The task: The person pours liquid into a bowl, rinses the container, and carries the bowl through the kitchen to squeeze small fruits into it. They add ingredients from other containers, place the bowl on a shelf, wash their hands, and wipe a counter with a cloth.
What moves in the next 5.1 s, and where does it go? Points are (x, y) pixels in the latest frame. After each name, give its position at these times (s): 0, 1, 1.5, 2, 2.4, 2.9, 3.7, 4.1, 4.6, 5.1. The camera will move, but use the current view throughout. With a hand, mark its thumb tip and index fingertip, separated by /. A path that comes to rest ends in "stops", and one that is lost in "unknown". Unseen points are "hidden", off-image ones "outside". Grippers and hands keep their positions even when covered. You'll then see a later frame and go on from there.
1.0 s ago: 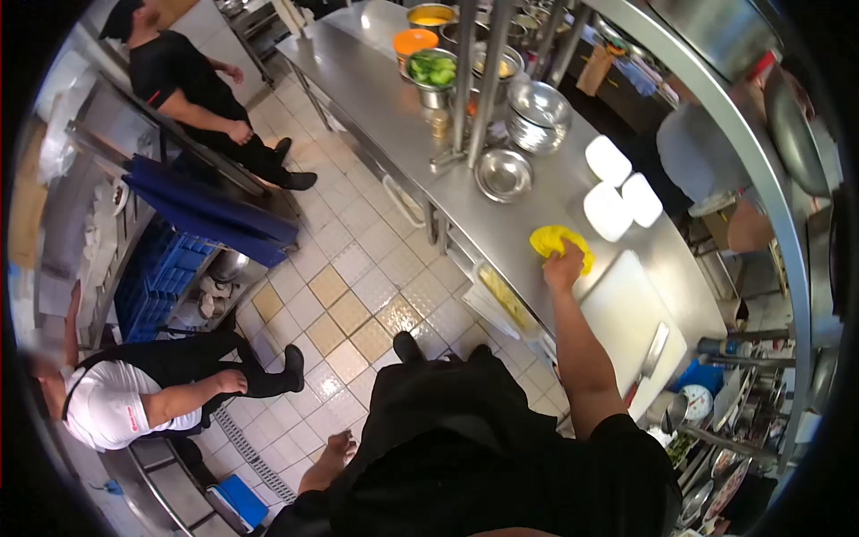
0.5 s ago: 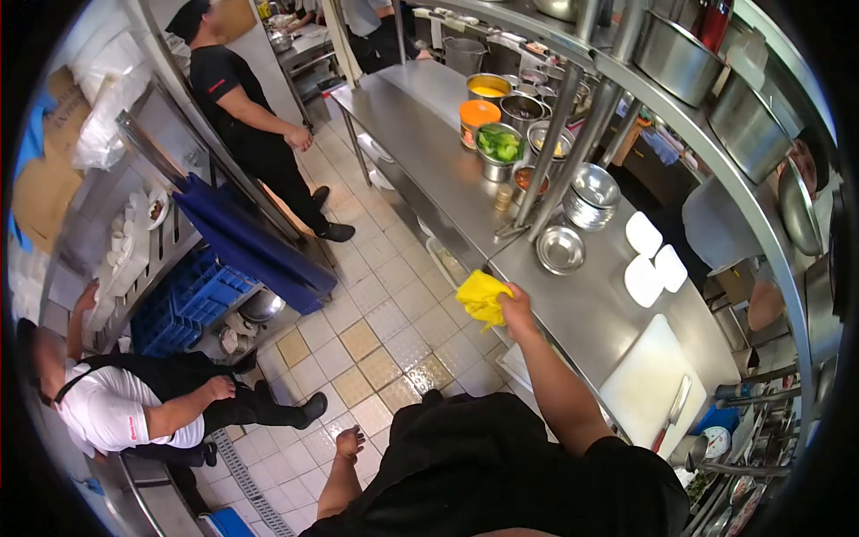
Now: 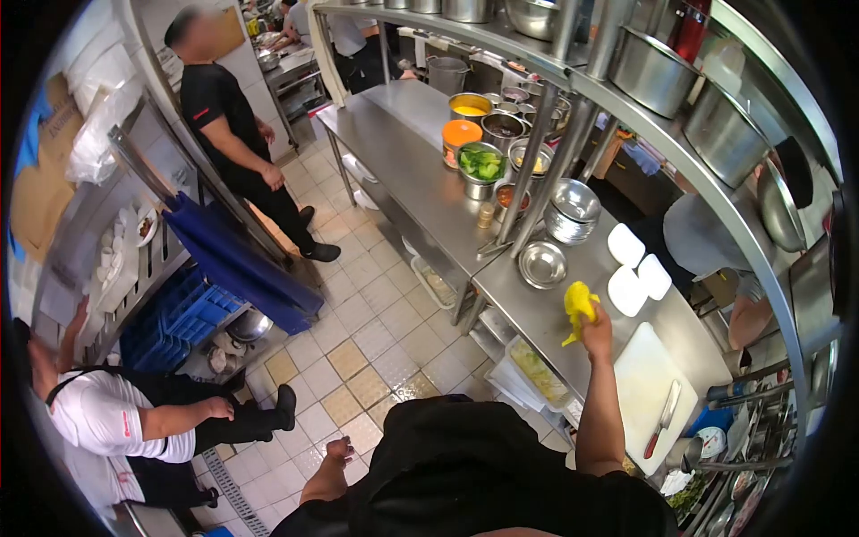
left hand: (349, 434)/(351, 436) (370, 435)/(370, 436) (405, 398)/(400, 397) (444, 398)/(440, 397) (426, 431)/(426, 435) (416, 464)/(416, 464) (369, 412)/(371, 415) (338, 404)/(339, 409) (333, 403)/(334, 407) (310, 321)/(313, 325)
right hand: (583, 311)/(587, 300) (573, 429)/(572, 431) (527, 518)/(524, 519) outside (574, 497)/(577, 500) (590, 479)/(588, 478) (541, 464)/(546, 460) (509, 428)/(513, 420) (467, 317)/(474, 336) (355, 183)/(359, 183)

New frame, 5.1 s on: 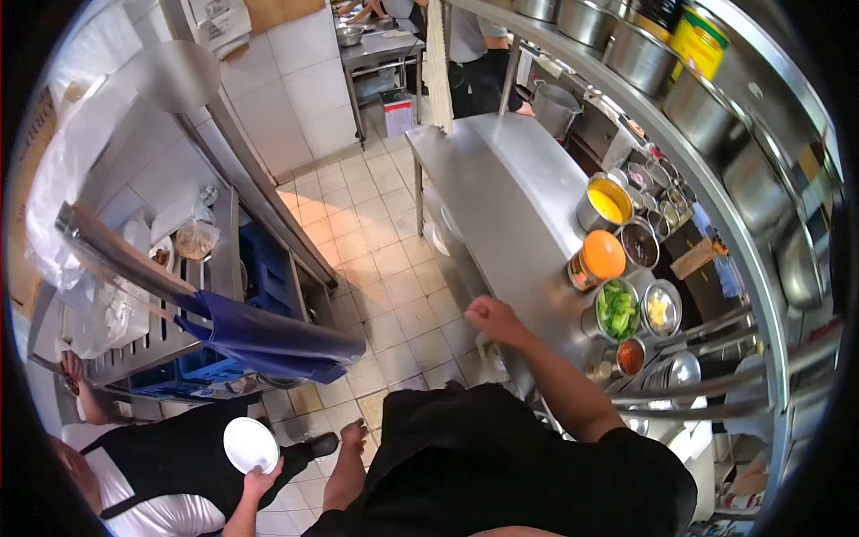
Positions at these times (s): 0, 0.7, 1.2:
left hand: (364, 416)/(365, 418) (352, 296)/(354, 307) (360, 190)/(364, 196)
right hand: (471, 313)/(475, 310) (427, 192)/(433, 188) (431, 59)/(449, 59)

